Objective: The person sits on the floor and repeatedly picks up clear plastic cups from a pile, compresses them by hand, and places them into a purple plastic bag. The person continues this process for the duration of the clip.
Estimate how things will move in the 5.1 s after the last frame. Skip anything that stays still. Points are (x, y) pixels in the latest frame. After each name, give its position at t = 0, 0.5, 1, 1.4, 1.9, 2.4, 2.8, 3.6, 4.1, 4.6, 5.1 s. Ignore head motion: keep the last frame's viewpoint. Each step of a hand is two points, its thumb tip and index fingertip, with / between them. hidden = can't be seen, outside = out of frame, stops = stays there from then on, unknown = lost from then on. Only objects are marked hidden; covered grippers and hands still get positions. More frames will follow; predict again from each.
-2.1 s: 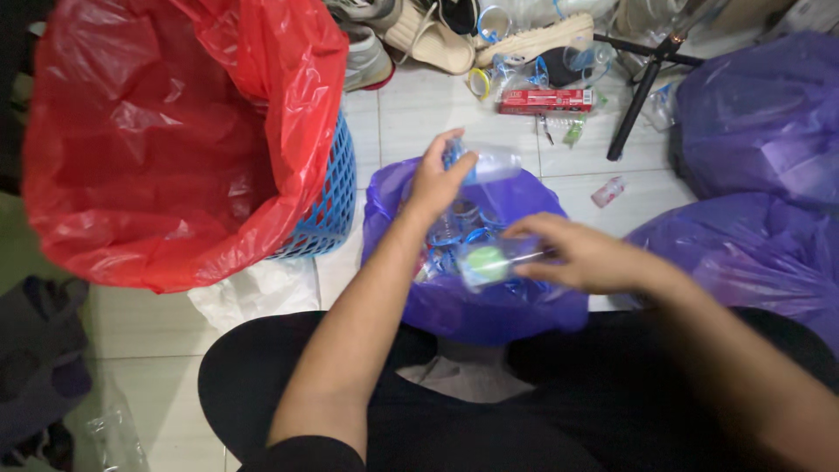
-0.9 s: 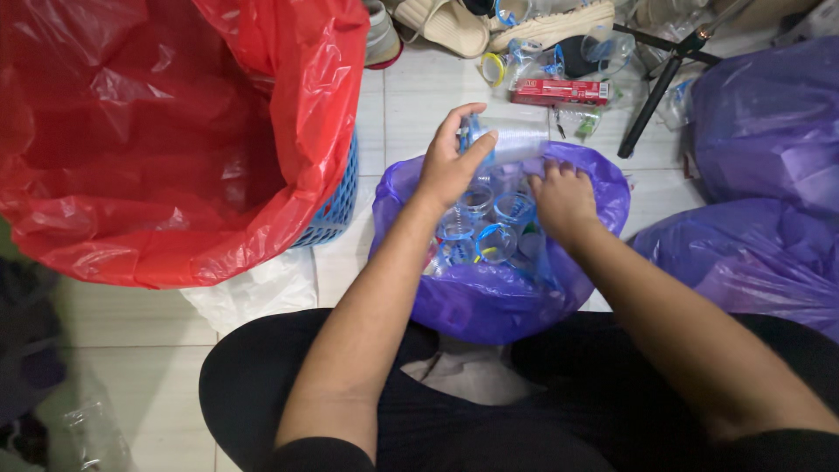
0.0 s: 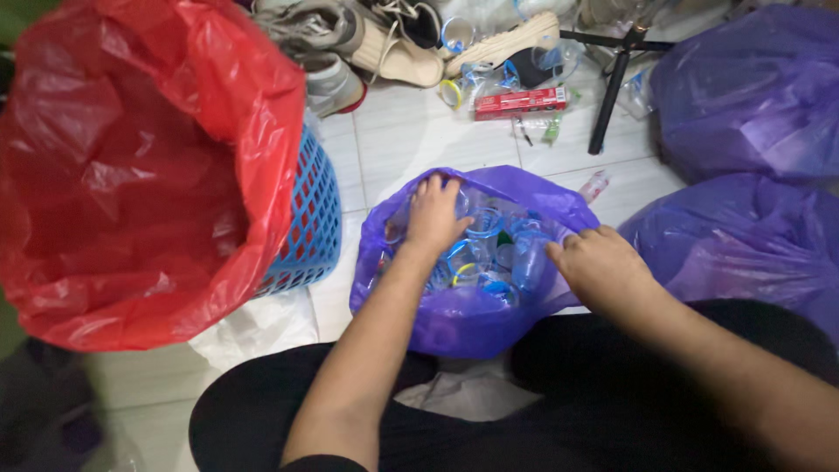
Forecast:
open purple plastic bag: (472, 262) (474, 262) (466, 269) (454, 265) (442, 213) (462, 209) (470, 235) (448, 211) (451, 278) (458, 289) (458, 289)
clear plastic cup with blue rim: hidden outside outside outside outside outside outside outside (505, 89) (505, 246) (499, 255)
left hand: (470, 223)/(459, 176) (481, 227)/(470, 188) (378, 262)/(381, 226) (355, 273)/(351, 246) (358, 253)/(353, 229) (389, 288)/(384, 277) (399, 327)/(398, 320) (363, 266)/(358, 250) (354, 261)/(340, 246) (420, 281)/(412, 259) (420, 283)/(389, 255)
right hand: (575, 267)/(557, 254) (571, 267)/(553, 251) (565, 254)/(550, 242) (531, 230)/(528, 207) (502, 81)/(496, 44) (483, 20)/outside (471, 19)/outside outside (500, 134)/(510, 113) (502, 286)/(505, 261) (504, 292)/(504, 258)

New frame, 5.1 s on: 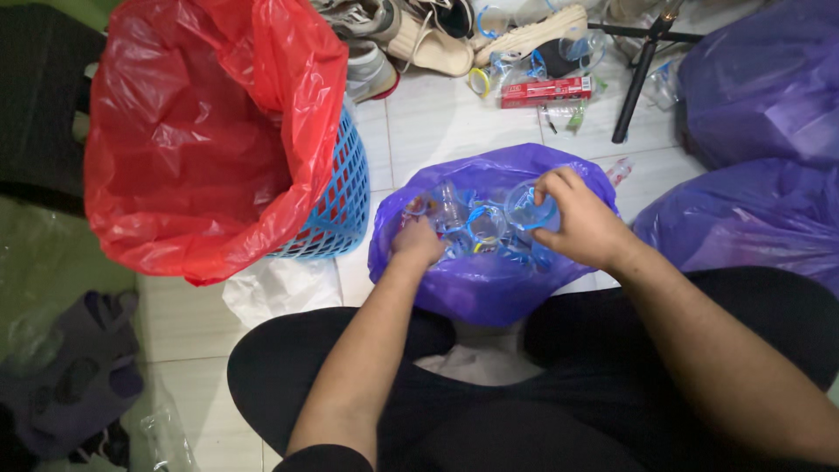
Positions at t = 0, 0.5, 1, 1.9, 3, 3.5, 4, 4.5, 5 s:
open purple plastic bag: (492, 233) (492, 233) (492, 233) (492, 233) (496, 227) (498, 236) (517, 210) (516, 219) (524, 222)
clear plastic cup with green label: hidden (450, 194) (481, 189) (484, 197) (512, 283) hidden hidden hidden hidden
clear plastic cup with blue rim: (532, 207) (540, 195) (540, 210) (563, 234) (563, 234) (563, 234) hidden hidden hidden
left hand: (450, 244)/(421, 218) (470, 216)/(449, 213) (485, 196)/(461, 150) (489, 209)/(463, 162) (500, 301)/(501, 276) (503, 276)/(507, 255) (507, 100)/(511, 84) (478, 75)/(484, 66) (477, 67)/(477, 49)
right hand: (536, 236)/(539, 202) (534, 222)/(542, 165) (520, 236)/(530, 182) (564, 208)/(583, 149) (593, 224)/(592, 194) (603, 237)/(583, 209) (602, 226)/(588, 211) (617, 266)/(596, 247) (615, 269)/(598, 264)

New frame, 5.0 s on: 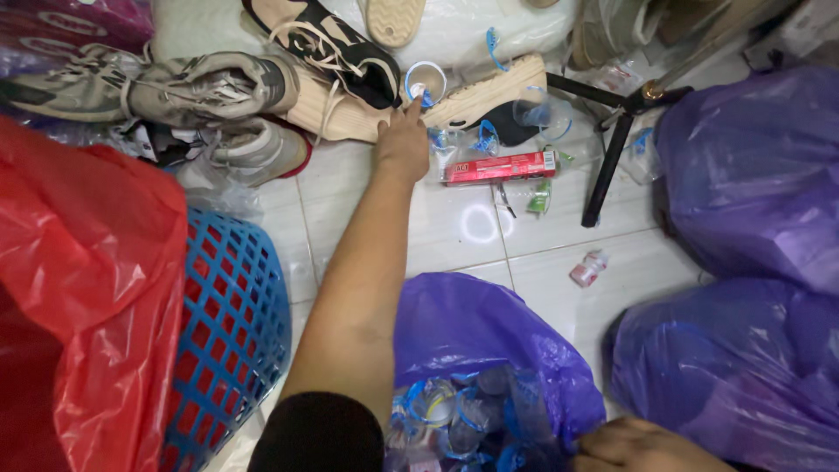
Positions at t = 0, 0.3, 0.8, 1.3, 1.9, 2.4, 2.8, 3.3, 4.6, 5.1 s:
open purple plastic bag: (485, 380) (485, 377) (478, 398) outside outside outside outside outside outside outside
clear plastic cup with blue rim: (425, 83) (419, 89) (415, 88) (448, 233) outside outside outside outside hidden hidden
clear plastic cup with blue rim: hidden hidden hidden hidden outside (393, 460) outside outside hidden hidden
left hand: (416, 149)/(414, 122) (417, 145)/(417, 125) (422, 134)/(427, 115) (450, 213)/(437, 184) outside/(282, 446) outside/(294, 450) outside/(262, 463) outside/(276, 456) outside outside
right hand: outside/(583, 468) outside/(582, 462) outside/(575, 452) outside/(566, 448) outside outside/(404, 447) outside/(387, 448) outside (343, 459)/(347, 411) outside/(345, 414)

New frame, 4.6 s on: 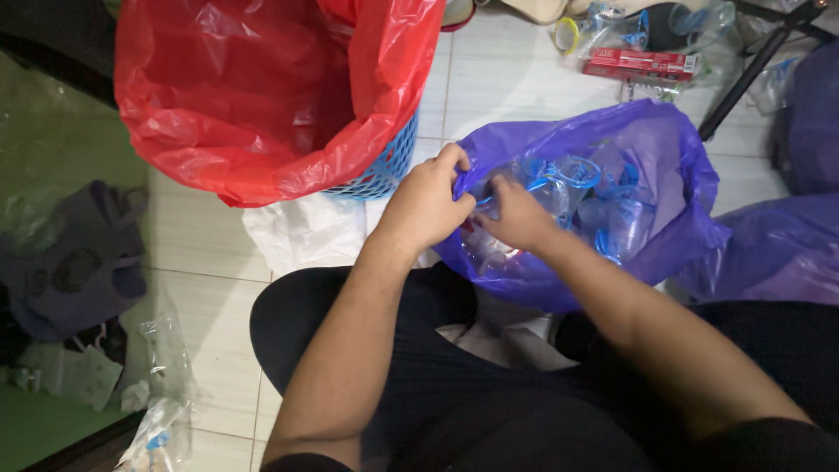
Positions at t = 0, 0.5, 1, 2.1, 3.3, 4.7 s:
open purple plastic bag: (579, 207) (579, 210) (580, 208) (579, 143) (574, 122) (575, 221)
clear plastic cup with blue rim: outside outside outside outside outside (697, 161)
clear plastic cup with blue rim: hidden hidden hidden (578, 150) (578, 150) (570, 181)
left hand: (469, 199)/(462, 167) (472, 199)/(469, 169) (483, 184)/(474, 160) (480, 154)/(476, 135) (483, 152)/(480, 136) (551, 221)/(560, 182)
right hand: (475, 219)/(487, 185) (475, 236)/(482, 191) (615, 159)/(617, 137) (653, 9)/outside (648, 1)/outside (655, 191)/(674, 143)

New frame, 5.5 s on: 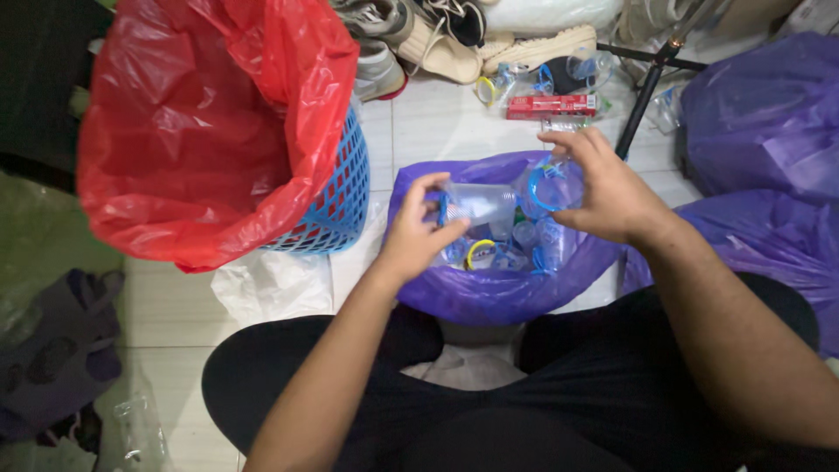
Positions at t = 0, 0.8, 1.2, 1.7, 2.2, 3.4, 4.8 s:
open purple plastic bag: (505, 241) (505, 241) (505, 241) (496, 231) (485, 231) (503, 231) (505, 210)
clear plastic cup with blue rim: (556, 186) (523, 213) (507, 221) (497, 220) hidden hidden hidden
clear plastic cup with blue rim: (477, 210) (483, 217) (499, 223) (491, 220) hidden hidden hidden
left hand: (461, 227)/(445, 181) (469, 235)/(456, 189) (487, 244)/(479, 195) (424, 224)/(404, 193) (425, 249)/(421, 235) (425, 224)/(414, 224) (417, 209)/(413, 222)
right hand: (556, 217)/(541, 136) (520, 243)/(499, 180) (502, 254)/(485, 202) (497, 245)/(487, 199) (496, 324)/(469, 295) (586, 200)/(577, 171) (601, 191)/(627, 177)

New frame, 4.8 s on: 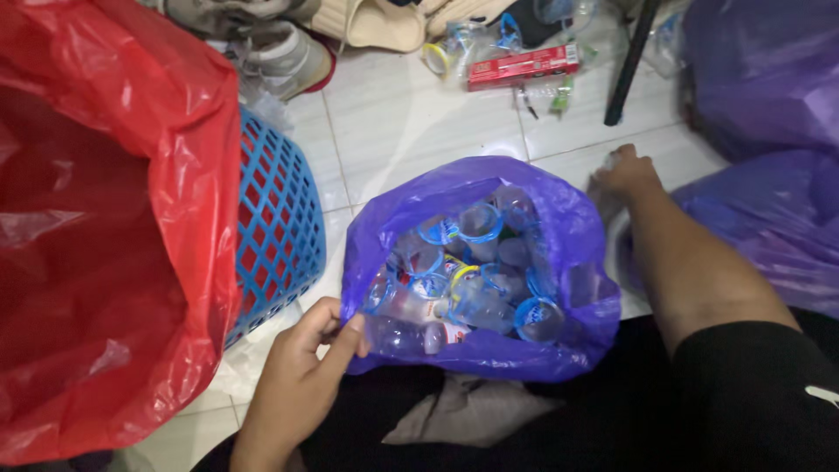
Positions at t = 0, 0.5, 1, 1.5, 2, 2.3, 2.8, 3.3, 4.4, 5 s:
open purple plastic bag: (478, 271) (471, 288) (460, 314) (456, 323) (456, 323) (456, 323) (463, 311) (464, 309) (476, 284) (472, 272)
small white and pink bottle: (608, 165) (600, 161) (596, 64) (452, 308) (468, 293) (468, 298) (488, 281) (507, 267) (505, 287) (505, 287)
left hand: (358, 323)/(357, 336) (353, 327)/(351, 337) (341, 336)/(337, 332) (450, 351)/(426, 301) (441, 313)/(457, 282) (439, 307)/(465, 293) (487, 423)/(465, 374) (469, 424)/(471, 397) (351, 318)/(347, 295) (339, 310)/(335, 291)
right hand: (594, 174)/(623, 150) (582, 177)/(620, 145) (603, 121)/(633, 19) (472, 345)/(446, 271) (476, 280)/(458, 268) (473, 278)/(456, 276) (491, 308)/(477, 268) (508, 287)/(504, 254) (700, 127)/(705, 115) (658, 102)/(667, 41)

